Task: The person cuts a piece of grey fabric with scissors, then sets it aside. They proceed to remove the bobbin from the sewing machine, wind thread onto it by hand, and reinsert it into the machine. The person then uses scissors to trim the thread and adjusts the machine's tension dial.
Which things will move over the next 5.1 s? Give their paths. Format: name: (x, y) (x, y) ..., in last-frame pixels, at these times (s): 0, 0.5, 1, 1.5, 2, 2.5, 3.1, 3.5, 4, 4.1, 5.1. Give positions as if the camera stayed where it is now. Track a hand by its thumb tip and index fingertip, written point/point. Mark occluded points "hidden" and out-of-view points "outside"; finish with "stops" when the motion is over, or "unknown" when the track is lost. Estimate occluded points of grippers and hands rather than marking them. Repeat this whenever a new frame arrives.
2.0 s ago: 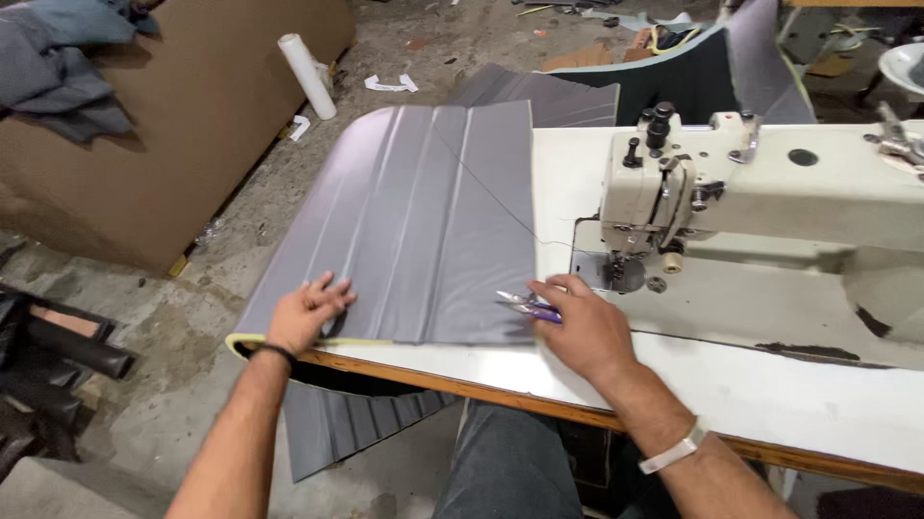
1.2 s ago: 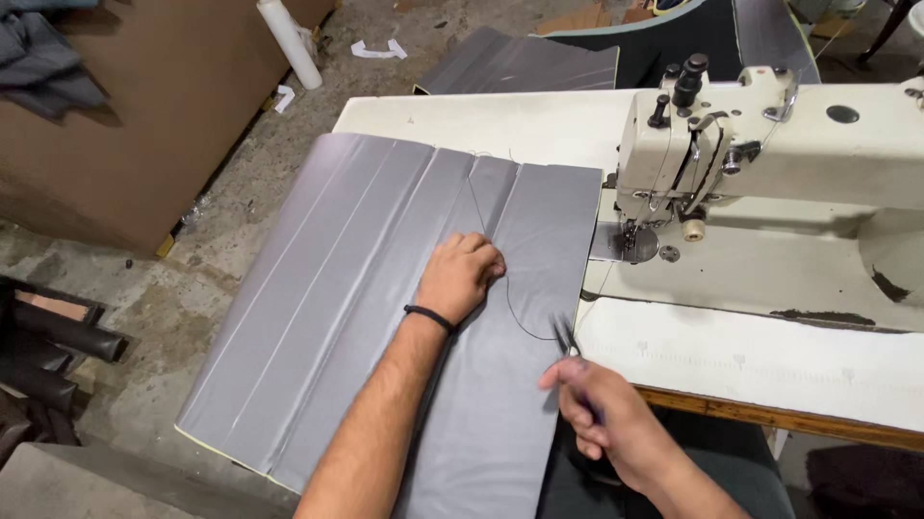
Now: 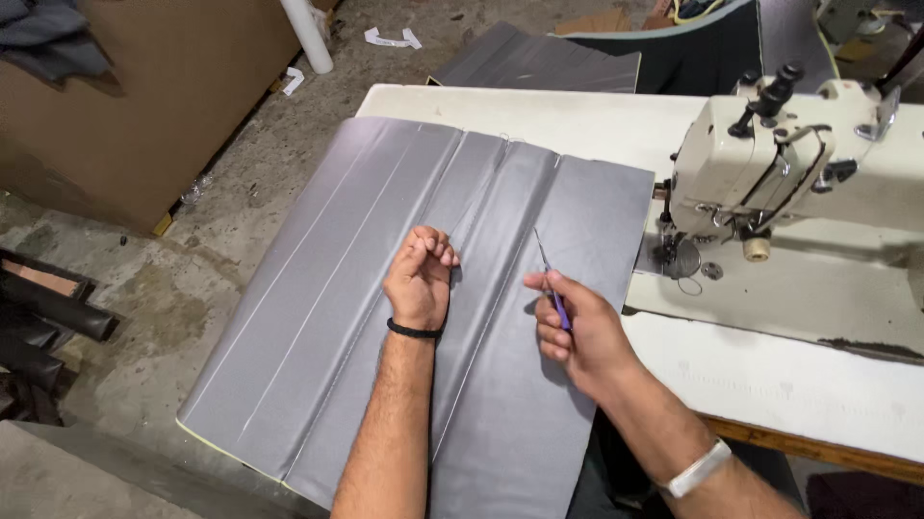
grey padded fabric panel: (419, 317) (421, 303) (438, 307) (464, 331) (465, 346) (471, 269) (438, 272) (342, 339) (246, 411) (241, 403) (49, 515)
purple thread snips: (554, 288) (511, 159) (507, 157) (517, 234) (544, 241) (602, 347) (633, 308) (438, 375) (318, 467) (328, 453) outside
short piece of dark thread: (469, 206) (397, 268) (322, 331) hidden hidden hidden hidden hidden hidden hidden hidden
left hand: (419, 239)/(428, 249) (442, 258)/(448, 267) (220, 387)/(225, 385) outside (335, 402)/(321, 355) (436, 257)/(413, 223) (415, 261)/(386, 234) (323, 403)/(290, 395) (340, 512)/(292, 475) (315, 495)/(295, 466) outside
right hand: (557, 278)/(533, 289) (511, 176)/(510, 160) (509, 173)/(511, 163) (527, 247)/(518, 224) (549, 254)/(536, 240) (597, 356)/(577, 334) (614, 324)/(593, 303) (428, 390)/(408, 387) (316, 491)/(297, 491) (330, 482)/(312, 482) outside

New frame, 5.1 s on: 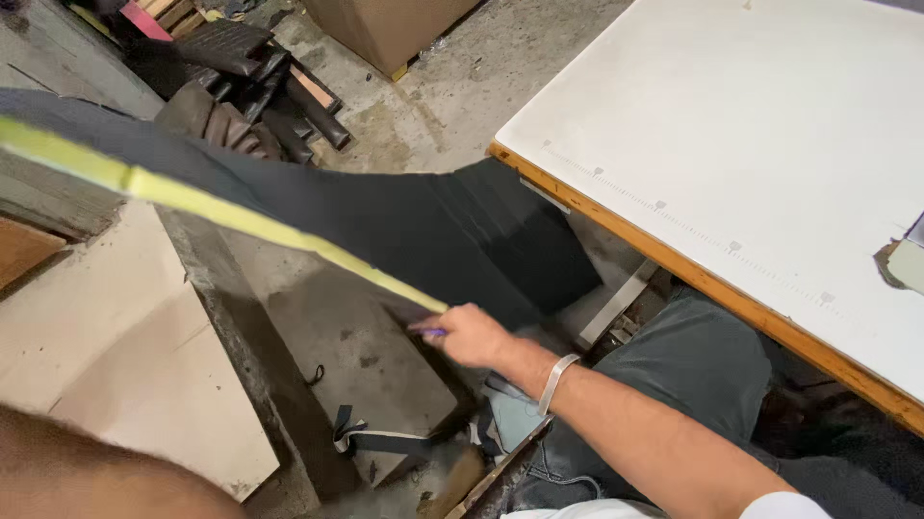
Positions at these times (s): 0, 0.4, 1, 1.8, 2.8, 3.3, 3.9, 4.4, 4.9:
grey padded fabric panel: (346, 231) (260, 308) (449, 358) (662, 333) stops
purple thread snips: (430, 332) (402, 457) (549, 385) outside outside outside outside outside outside
left hand: (122, 159)/(96, 148) (187, 142)/(146, 121) (532, 440)/(512, 442) (851, 311)/(854, 300) outside outside outside outside outside/(915, 316)
right hand: (423, 336)/(406, 327) (402, 478)/(380, 467) (568, 395)/(543, 385) outside outside outside outside outside outside

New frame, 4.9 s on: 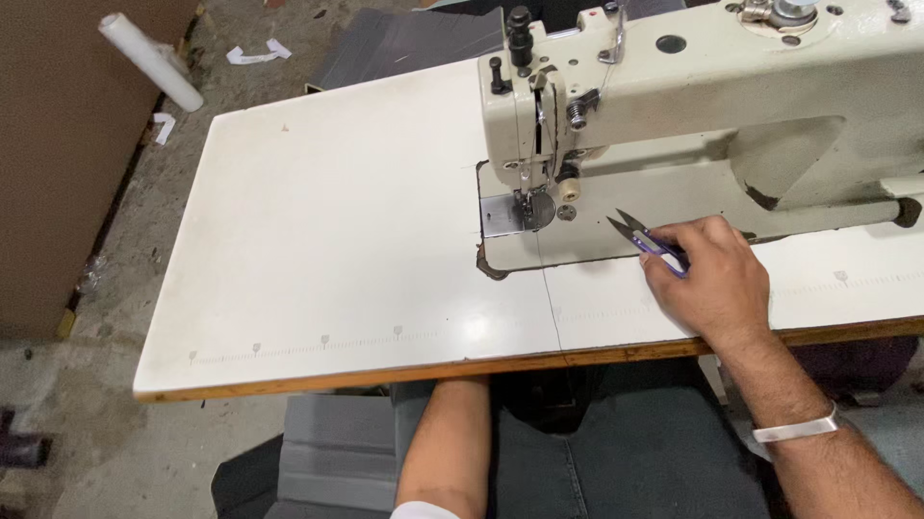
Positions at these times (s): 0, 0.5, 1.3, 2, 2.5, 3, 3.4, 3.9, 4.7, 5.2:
purple thread snips: (647, 242) (639, 252) (642, 247) (639, 255) (638, 255) (636, 258) (631, 267) stops
silver metal bobbin: hidden hidden hidden (574, 360) (612, 250) stops
metal bobbin case: hidden hidden hidden (562, 361) (587, 261) (564, 259) stops
left hand: (511, 295)/(507, 290) (500, 281)/(496, 279) (493, 293)/(485, 293) (573, 381)/(561, 365) (609, 266)/(611, 236) (580, 263)/(586, 224) (628, 263)/(613, 220) (700, 287)/(701, 259) (748, 284)/(747, 274) (608, 263)/(591, 232)
right hand: (645, 264)/(662, 240) (627, 274)/(656, 242) (630, 269)/(659, 240) (651, 273)/(661, 251) (657, 265)/(660, 249) (661, 261)/(664, 246) (714, 257)/(714, 240) outside (829, 264)/(817, 236) (726, 301)/(718, 287)

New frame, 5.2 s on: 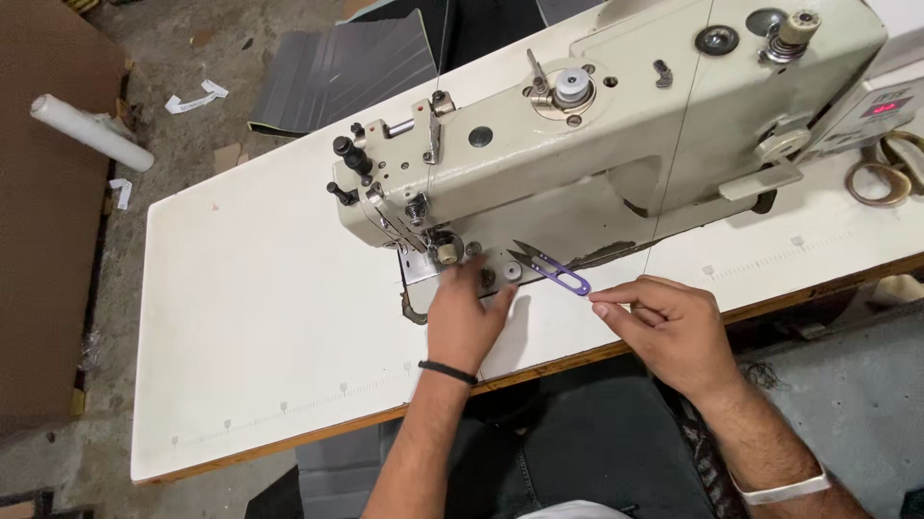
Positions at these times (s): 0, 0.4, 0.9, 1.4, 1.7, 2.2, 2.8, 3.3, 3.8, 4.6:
silver metal bobbin: (511, 270) (536, 287) (605, 317) (627, 341) (645, 346) (684, 375) (793, 429) (836, 472) (832, 469) hidden
left hand: (510, 287)/(492, 260) (548, 296)/(545, 271) (613, 345)/(610, 300) (625, 356)/(623, 325) (635, 358)/(640, 327) (674, 384)/(681, 351) (789, 453)/(793, 414) (821, 491)/(836, 456) (818, 486)/(827, 446) outside
right hand: (603, 310)/(597, 297) (605, 319)/(600, 303) (630, 333)/(625, 332) (658, 311)/(652, 298) (668, 311)/(662, 300) (714, 334)/(706, 325) (775, 450)/(791, 450) (822, 485)/(819, 467) (839, 460)/(823, 436) outside

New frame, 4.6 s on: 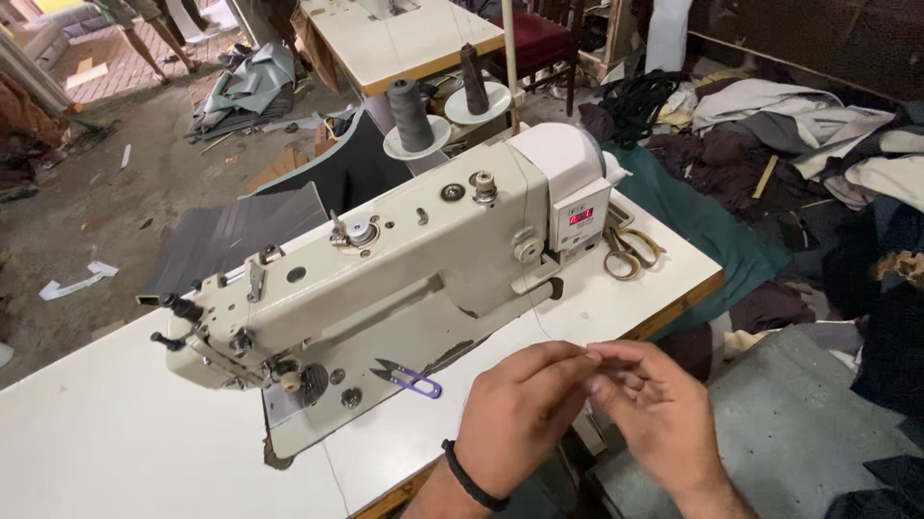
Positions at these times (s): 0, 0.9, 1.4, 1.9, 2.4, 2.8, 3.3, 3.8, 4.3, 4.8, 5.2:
silver metal bobbin: hidden (603, 179) (609, 186) (615, 194) stops
left hand: (587, 391)/(594, 346) (594, 99)/(582, 109) (598, 97)/(598, 118) (597, 100)/(591, 112) (603, 114)/(598, 119) (606, 122)/(599, 128) stops
right hand: (597, 383)/(597, 344) (604, 182)/(604, 172) (606, 182)/(597, 177) (601, 191)/(612, 191) stops

